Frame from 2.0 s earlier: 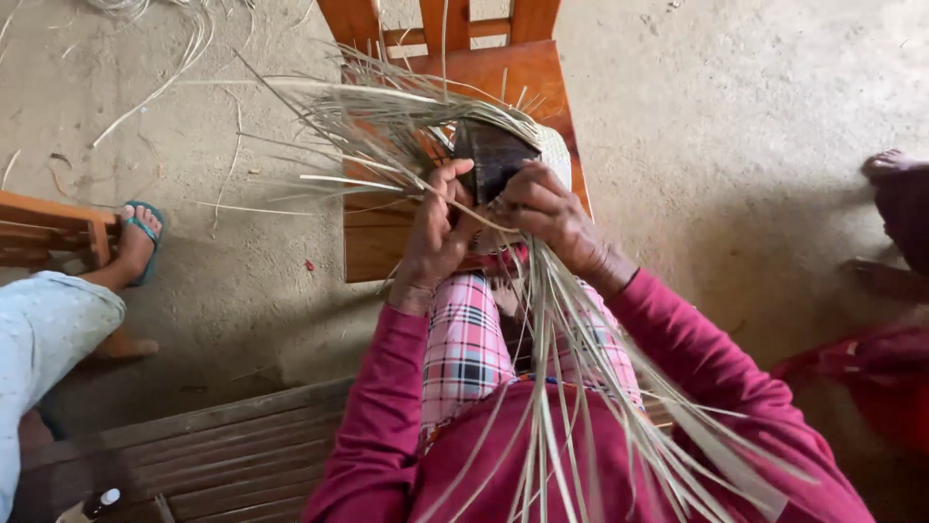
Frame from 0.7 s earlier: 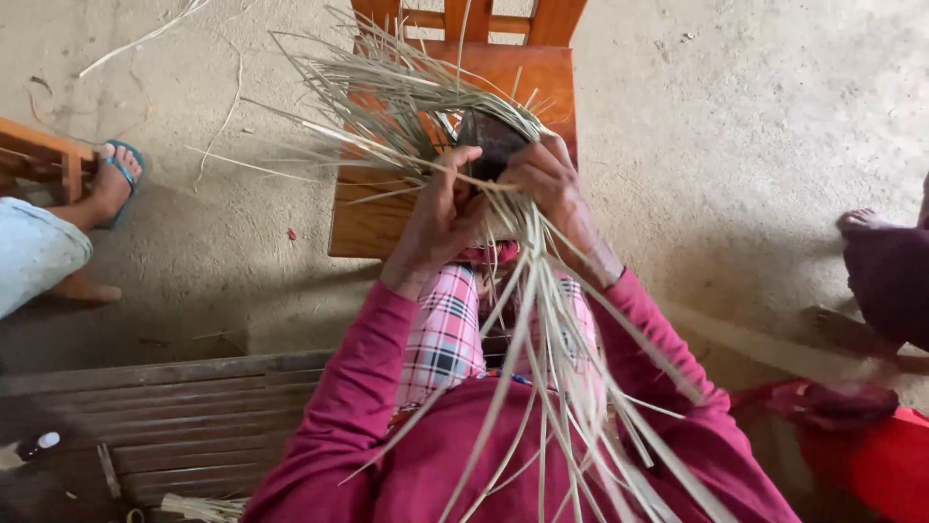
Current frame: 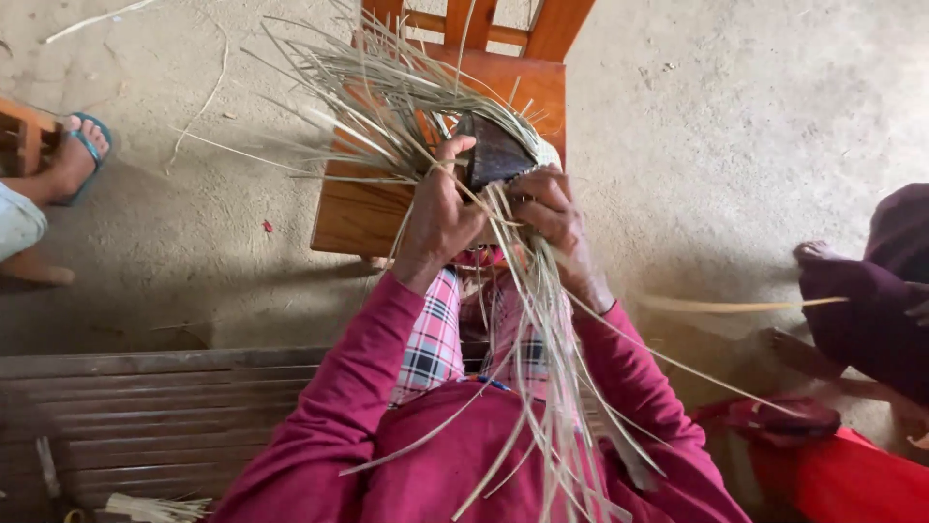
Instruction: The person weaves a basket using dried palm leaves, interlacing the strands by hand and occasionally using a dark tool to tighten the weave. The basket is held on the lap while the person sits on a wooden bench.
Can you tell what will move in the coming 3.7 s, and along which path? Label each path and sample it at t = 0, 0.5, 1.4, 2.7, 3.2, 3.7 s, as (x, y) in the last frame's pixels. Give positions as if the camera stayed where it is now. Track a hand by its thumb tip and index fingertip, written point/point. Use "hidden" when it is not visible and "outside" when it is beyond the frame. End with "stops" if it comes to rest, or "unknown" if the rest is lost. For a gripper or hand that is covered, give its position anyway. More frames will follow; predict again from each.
left hand: (499, 183)/(482, 132) (495, 181)/(475, 133) (506, 178)/(473, 130) (520, 162)/(521, 145) (516, 174)/(526, 152) (513, 170)/(526, 137)
right hand: (504, 223)/(508, 210) (514, 210)/(517, 201) (522, 187)/(523, 171) (534, 193)/(536, 189) (540, 166)/(542, 160) (542, 167)/(545, 174)

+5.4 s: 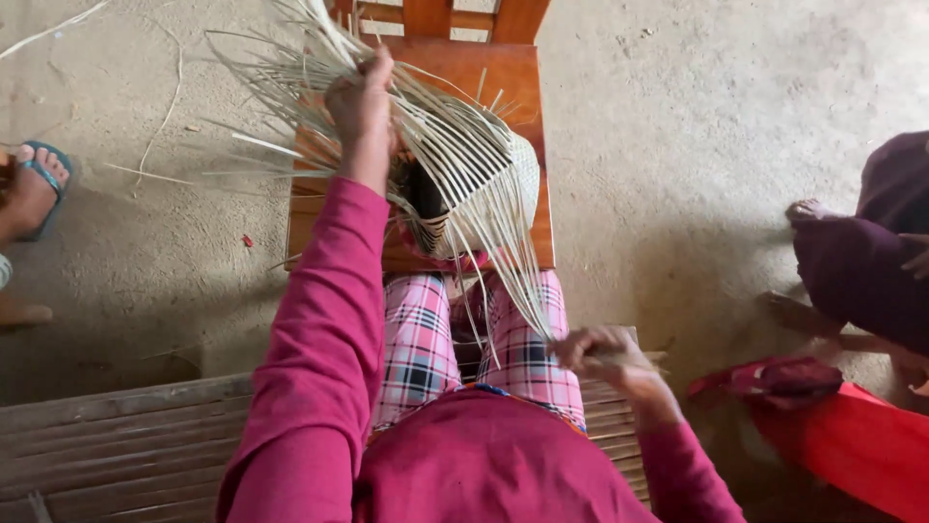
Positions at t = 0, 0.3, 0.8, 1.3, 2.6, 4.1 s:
left hand: (380, 50)/(390, 75) (435, 126)/(423, 149) (494, 167)/(431, 135) (489, 178)/(427, 137) (443, 203)/(434, 190) (444, 204)/(433, 192)
right hand: (564, 360)/(559, 356) (657, 331)/(628, 317) (514, 156)/(512, 159) (517, 148)/(512, 150) (534, 179)/(510, 151) (437, 172)/(443, 175)

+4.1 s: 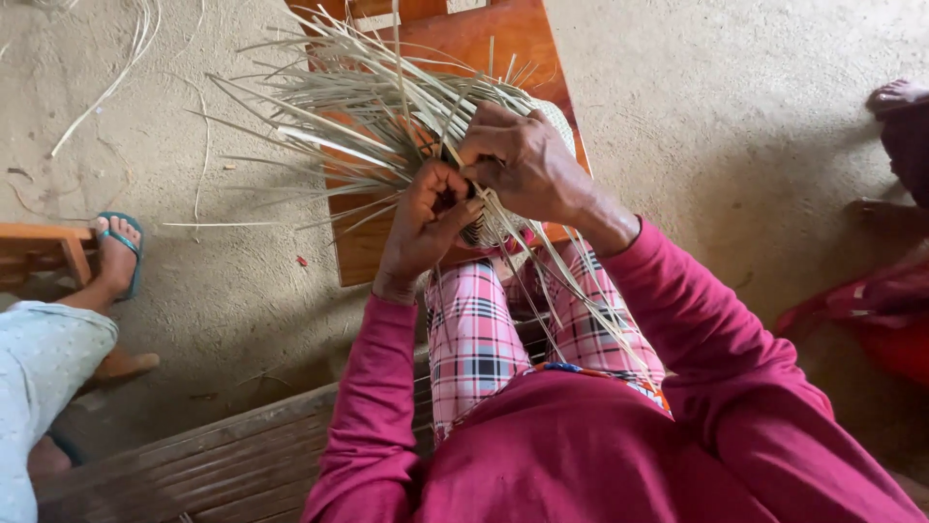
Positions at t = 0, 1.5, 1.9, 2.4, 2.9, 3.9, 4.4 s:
partly woven palm-leaf basket on a dark mold: (493, 174) (505, 156) (514, 159) (508, 161) (517, 158) (520, 156) (524, 142)
left hand: (477, 204)/(463, 194) (481, 203)/(469, 209) (521, 182)/(463, 205) (514, 163)/(462, 205) (515, 154)/(475, 182) (552, 112)/(443, 66) (559, 113)/(538, 89)
right hand: (463, 173)/(469, 174) (481, 160)/(465, 158) (449, 73)/outside (531, 135)/(522, 54) (509, 258)/(520, 256) (474, 239)/(489, 187) (490, 229)/(499, 191)

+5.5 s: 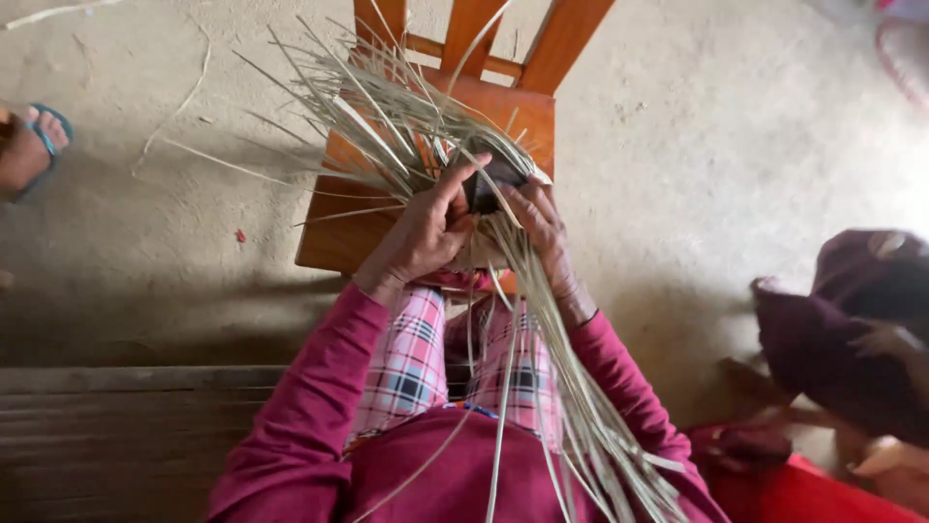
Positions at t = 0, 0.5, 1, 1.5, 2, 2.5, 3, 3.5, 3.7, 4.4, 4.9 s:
partly woven palm-leaf basket on a dark mold: (491, 196) (495, 199) (496, 198) (495, 201) (499, 201) (498, 202) (500, 203) (507, 217) (500, 216) (500, 204) (501, 204)
left hand: (473, 224)/(487, 160) (482, 222)/(498, 179) (495, 213)/(506, 184) (490, 209)/(502, 180) (488, 216)/(496, 174) (499, 218)/(496, 175) (498, 220)/(500, 163) (490, 224)/(495, 179) (498, 221)/(498, 180) (490, 217)/(491, 158) (498, 208)/(502, 172)
right hand: (494, 239)/(503, 190) (496, 243)/(499, 225) (497, 243)/(505, 230) (500, 207)/(504, 197) (508, 245)/(510, 226) (508, 200)/(513, 196) (506, 207)/(506, 195) (527, 222)/(516, 201) (517, 233)/(515, 217) (522, 224)/(520, 201) (517, 235)/(517, 219)

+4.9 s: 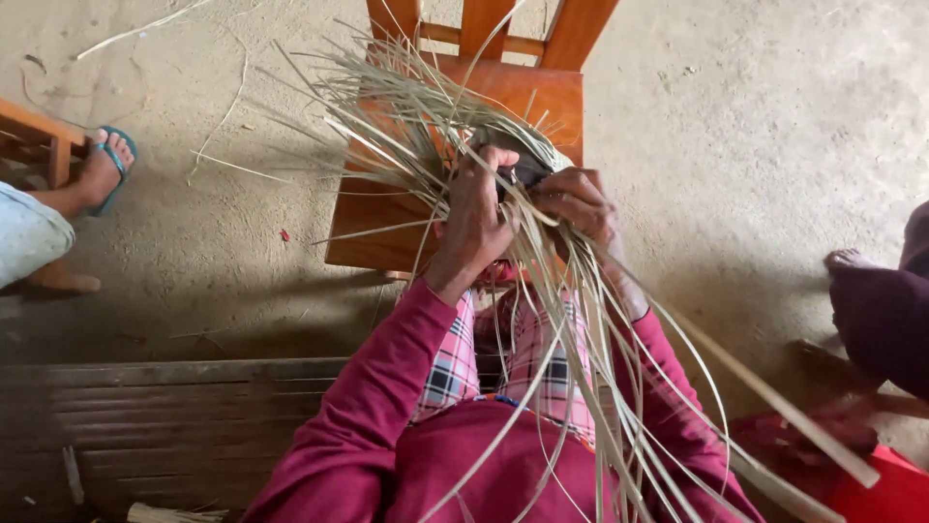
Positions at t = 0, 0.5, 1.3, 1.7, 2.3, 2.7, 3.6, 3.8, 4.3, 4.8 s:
left hand: (514, 196)/(515, 158) (519, 187)/(530, 175) (528, 186)/(532, 166) (523, 182)/(533, 150) (518, 184)/(527, 149) (521, 182)/(536, 164) (432, 108)/(477, 93) (461, 71)/(455, 99) (521, 175)/(484, 141) (510, 129)/(484, 170)
right hand: (532, 223)/(533, 206) (536, 213)/(543, 207) (556, 189)/(555, 190) (557, 191)/(562, 195) (554, 175)/(567, 183) (563, 179)/(569, 175) (528, 266)/(497, 224) (541, 344)/(529, 309) (580, 291)/(598, 228) (523, 221)/(527, 214)

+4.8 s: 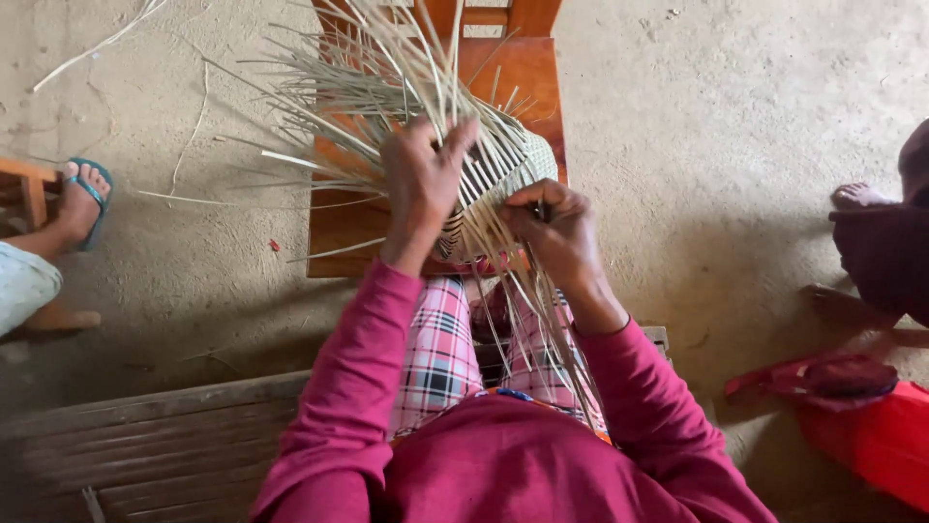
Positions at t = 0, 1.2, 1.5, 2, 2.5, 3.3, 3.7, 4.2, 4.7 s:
left hand: (471, 118)/(451, 165) (497, 175)/(489, 171) (503, 166)/(479, 166) (469, 137)/(454, 148) (561, 219)/(551, 117) (570, 253)/(570, 139) (558, 301)/(564, 221) (556, 236)/(560, 213) (532, 138)/(517, 156)
right hand: (501, 213)/(504, 206) (493, 150)/(497, 148) (531, 119)/(533, 122) (546, 209)/(559, 161) (504, 226)/(505, 220) (521, 265)/(519, 267) (542, 159)/(534, 153) (527, 158)/(525, 143) (518, 201)/(501, 174)

